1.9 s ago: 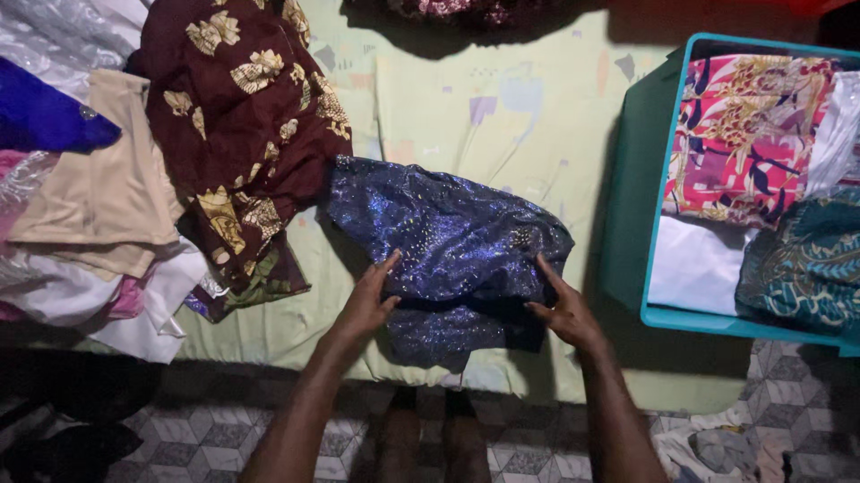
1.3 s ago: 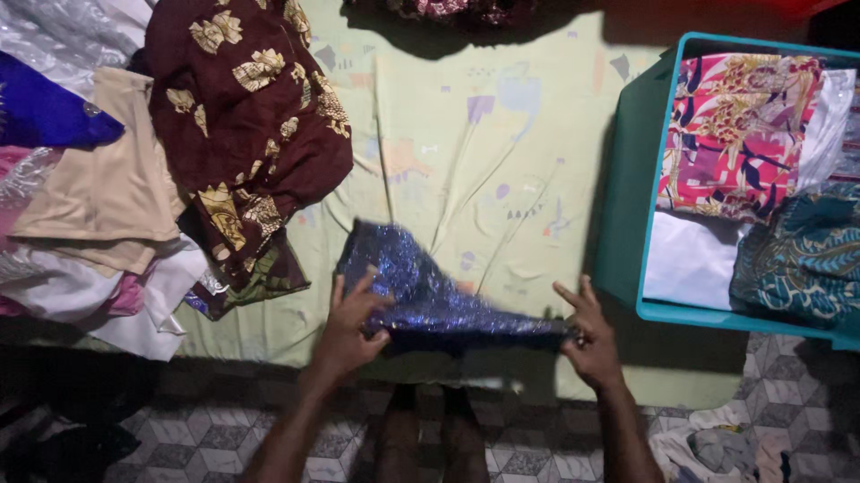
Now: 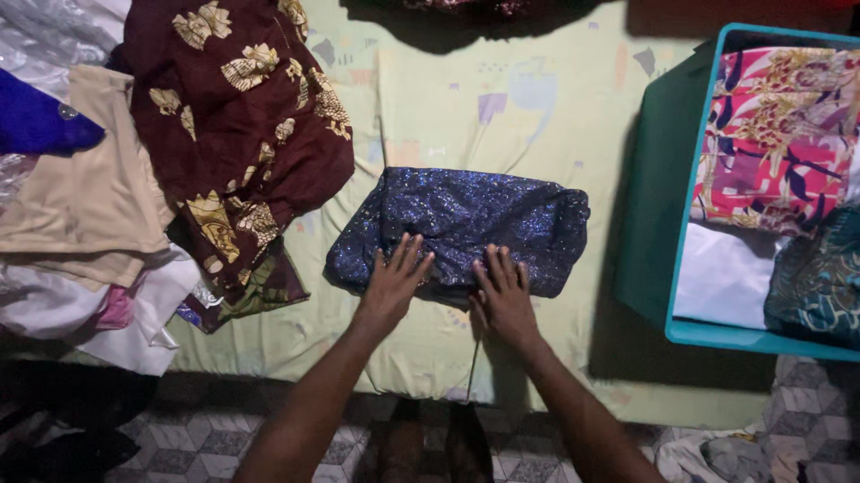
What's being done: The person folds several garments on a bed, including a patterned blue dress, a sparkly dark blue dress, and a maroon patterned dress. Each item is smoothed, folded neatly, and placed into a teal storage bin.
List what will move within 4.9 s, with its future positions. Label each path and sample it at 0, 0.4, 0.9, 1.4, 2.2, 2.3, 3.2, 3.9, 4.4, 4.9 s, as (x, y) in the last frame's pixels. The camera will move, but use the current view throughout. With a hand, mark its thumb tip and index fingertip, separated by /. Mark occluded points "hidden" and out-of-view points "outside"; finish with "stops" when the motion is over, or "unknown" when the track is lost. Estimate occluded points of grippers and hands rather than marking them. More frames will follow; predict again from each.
sparkly dark blue dress: (468, 228) (472, 228) (475, 230) (509, 228) (533, 236) (537, 232) (534, 231) (540, 247) (533, 253) (589, 393)
left hand: (404, 285)/(428, 252) (410, 292)/(390, 240) (397, 248)/(378, 252) (476, 245)/(446, 233) (540, 299)/(534, 277) (521, 291)/(514, 259) (494, 286)/(494, 269) (522, 272)/(475, 261) (518, 271)/(503, 257) (552, 406)/(546, 367)
right hand: (471, 297)/(476, 262) (432, 290)/(434, 254) (444, 275)/(448, 248) (469, 257)/(470, 252) (559, 265)/(545, 264) (547, 276)/(550, 262) (524, 250)/(562, 238) (559, 270)/(567, 265) (544, 254)/(554, 252) (593, 378)/(588, 355)

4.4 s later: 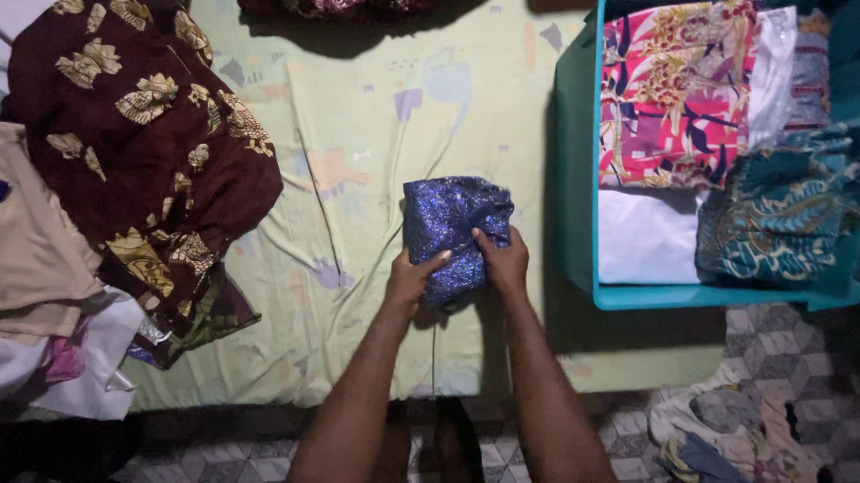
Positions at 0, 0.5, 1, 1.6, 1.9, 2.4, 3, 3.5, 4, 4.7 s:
sparkly dark blue dress: (454, 235) (485, 341) (642, 391) (713, 208) (685, 212) (699, 218) (658, 208) (649, 204) (640, 221) (640, 221)
left hand: (447, 255)/(437, 244) (474, 379)/(472, 343) (634, 441)/(619, 384) (653, 258)/(624, 218) (668, 259)/(673, 198) (673, 260)/(696, 186) (655, 261)/(650, 187) (637, 250)/(632, 186) (621, 398)/(603, 366) outside
right hand: (475, 235)/(489, 232) (519, 346)/(517, 325) (675, 414)/(677, 380) (754, 222)/(753, 201) (686, 229)/(688, 211) (728, 231)/(762, 216) (659, 238)/(697, 169) (650, 233)/(689, 162) (651, 316)/(683, 279) (554, 452)/(547, 436)

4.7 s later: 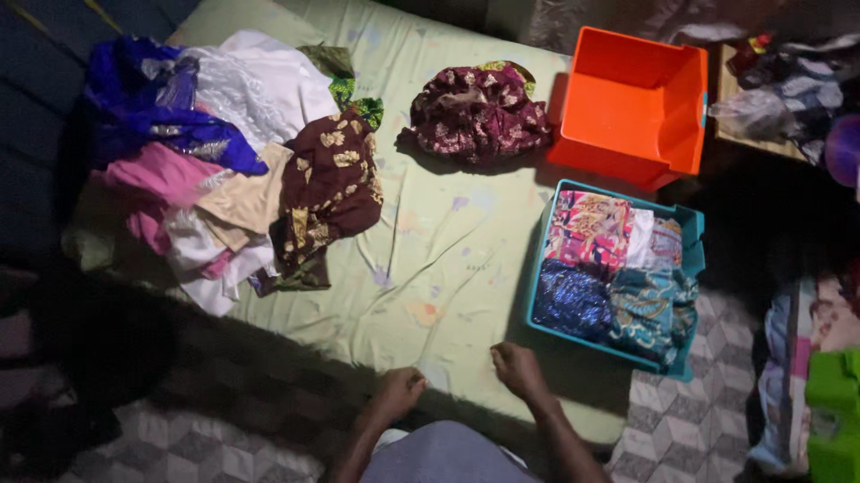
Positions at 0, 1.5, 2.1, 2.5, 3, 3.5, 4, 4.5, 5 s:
maroon dress with large gold motifs: (331, 181) (331, 181) (342, 192) (342, 189) (363, 214) (386, 275) (411, 266) (402, 260) (408, 276)
left hand: (424, 382)/(420, 381) (330, 332)/(330, 330) (276, 317)/(276, 317) (277, 306)/(279, 306) (337, 282)/(329, 256) (379, 292)/(392, 289) (352, 268)/(357, 256) (317, 233)/(326, 228) (335, 252)/(320, 233)
right hand: (492, 353)/(491, 351) (339, 302)/(342, 303) (294, 253)/(297, 247) (333, 228)/(331, 232) (381, 212)/(375, 223) (399, 266)/(396, 275) (422, 250)/(427, 242) (428, 241)/(434, 232) (479, 251)/(480, 231)

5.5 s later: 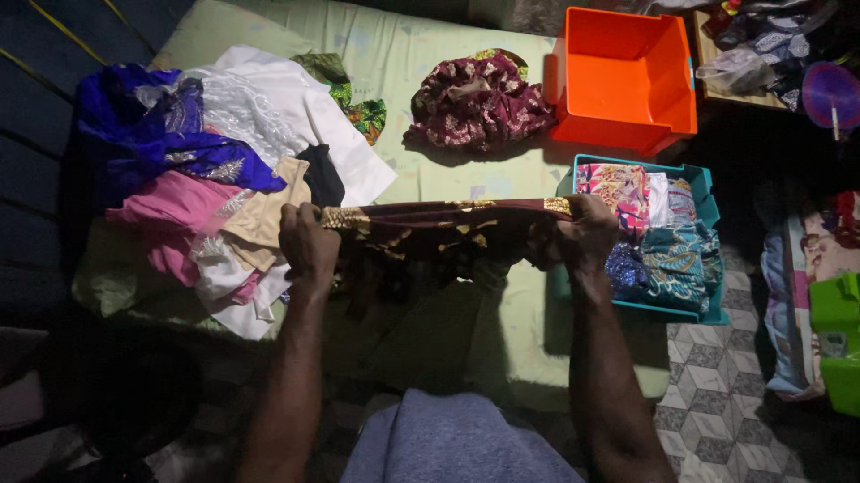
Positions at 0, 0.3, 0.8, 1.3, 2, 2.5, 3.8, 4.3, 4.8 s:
maroon dress with large gold motifs: (446, 244) (447, 236) (442, 240) (391, 251) (365, 216) (387, 247) (452, 241) (414, 245) (413, 238)
left hand: (321, 220)/(317, 215) (314, 198)/(310, 194) (357, 199)/(358, 196) (358, 215)/(362, 211) (365, 213)/(376, 206) (332, 218)/(348, 213) (432, 239)/(443, 230) (393, 184)/(408, 176) (389, 182)/(410, 174)
right hand: (557, 212)/(569, 202) (571, 208)/(578, 195) (539, 236)/(546, 228) (467, 334)/(467, 330) (465, 273)/(470, 259) (481, 250)/(480, 238) (489, 205)/(487, 189) (460, 230)/(449, 231) (452, 231)/(479, 208)

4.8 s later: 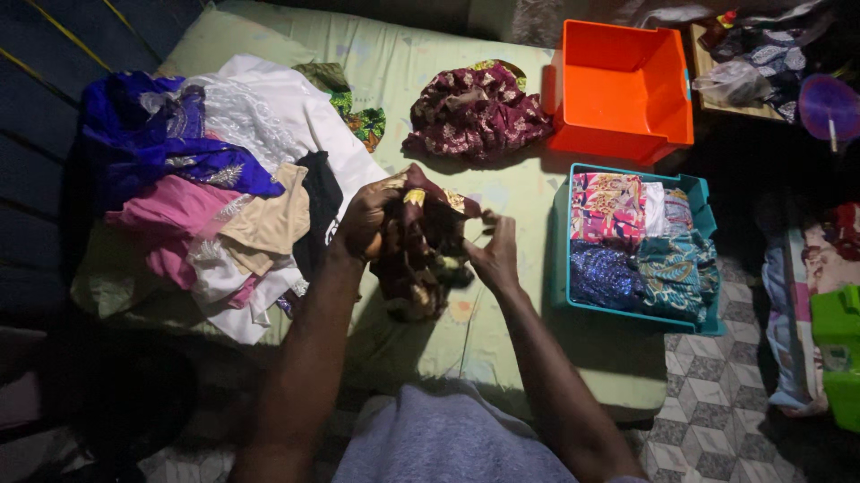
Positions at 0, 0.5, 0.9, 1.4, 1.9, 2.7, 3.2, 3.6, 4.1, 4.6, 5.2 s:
maroon dress with large gold motifs: (421, 241) (419, 244) (451, 261) (416, 253) (396, 252) (399, 253) (392, 252) (396, 253) (413, 268) (450, 258) (443, 255)
left hand: (400, 185)/(420, 177) (372, 196)/(379, 194) (423, 237)/(411, 234) (429, 219)/(429, 216) (403, 210)/(407, 205) (401, 222)/(406, 216) (408, 229)/(416, 224) (410, 226)/(419, 221) (465, 267)/(461, 262) (425, 206)/(393, 198) (430, 178)/(436, 182)
right hand: (459, 236)/(486, 213) (499, 209)/(493, 197) (475, 206)/(471, 198) (417, 300)/(410, 281) (441, 269)/(444, 259) (428, 273)/(418, 247) (423, 269)/(412, 263) (439, 270)/(429, 265) (427, 266)/(414, 271) (460, 234)/(444, 230) (477, 285)/(464, 282)

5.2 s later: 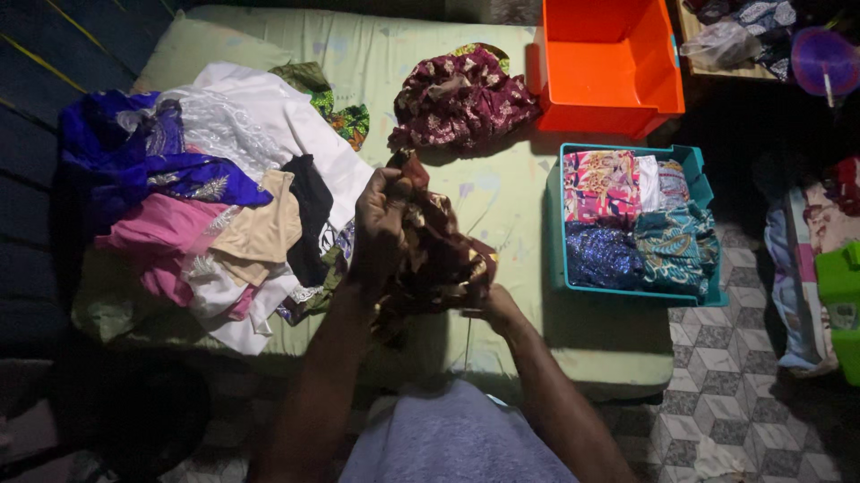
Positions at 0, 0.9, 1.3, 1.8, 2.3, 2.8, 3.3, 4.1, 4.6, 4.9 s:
maroon dress with large gold motifs: (433, 255) (398, 265) (444, 268) (442, 258) (461, 248) (449, 253) (412, 228) (437, 237) (438, 215) (410, 222)
left hand: (406, 180)/(413, 183) (267, 217)/(272, 225) (443, 246)/(415, 196) (419, 216)/(429, 190) (479, 260)/(481, 246) (458, 227)/(459, 215) (414, 218)/(412, 206) (396, 215)/(396, 207) (359, 180)/(358, 173) (348, 197)/(347, 193)
right hand: (473, 281)/(460, 278) (481, 230)/(501, 237) (464, 219)/(484, 220) (489, 227)/(503, 212) (495, 187)/(504, 175) (481, 249)/(478, 233) (457, 277)/(453, 276) (554, 199)/(556, 181) (589, 184)/(588, 168) (532, 230)/(524, 210)

